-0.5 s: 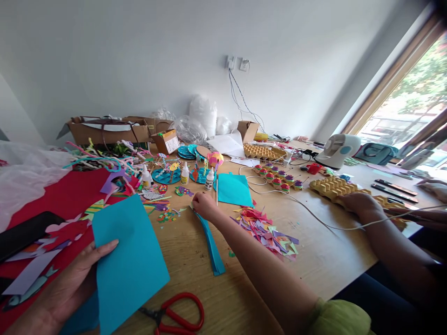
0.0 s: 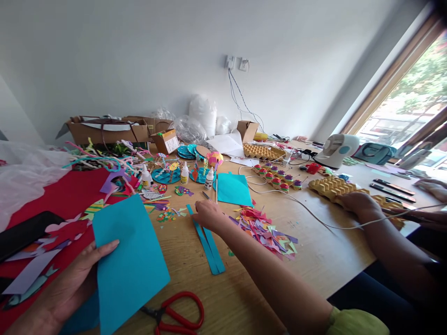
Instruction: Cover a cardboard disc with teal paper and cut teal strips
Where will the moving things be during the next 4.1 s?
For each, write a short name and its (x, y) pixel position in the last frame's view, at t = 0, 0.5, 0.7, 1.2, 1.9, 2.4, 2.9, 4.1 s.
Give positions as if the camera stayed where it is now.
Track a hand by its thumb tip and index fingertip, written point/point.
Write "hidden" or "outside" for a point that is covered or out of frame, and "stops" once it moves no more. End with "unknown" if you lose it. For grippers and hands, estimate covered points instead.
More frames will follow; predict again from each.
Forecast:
teal paper sheet: hidden (130, 261) (135, 258) (142, 235) (139, 202) (137, 206) (169, 219) (145, 199)
red-handled scissors: (172, 315) (172, 315) (172, 315) (172, 315) (168, 315) (218, 268) (209, 235) (205, 282)
right hand: (196, 214)/(197, 213) (193, 214)/(195, 215) (174, 231)/(175, 233) (177, 253)/(178, 259) (179, 325)/(179, 325) (209, 284)/(203, 278) (191, 242)/(196, 237) (195, 275)/(201, 289)

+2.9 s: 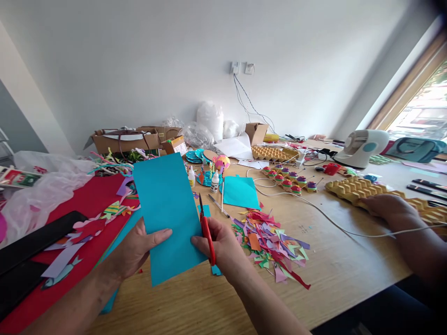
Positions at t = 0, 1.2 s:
teal paper sheet: (170, 217) (149, 199)
red-handled scissors: (206, 233) (202, 278)
left hand: (174, 224)/(172, 198) (160, 210)/(153, 185)
right hand: (188, 238)/(195, 235) (193, 270)/(198, 284)

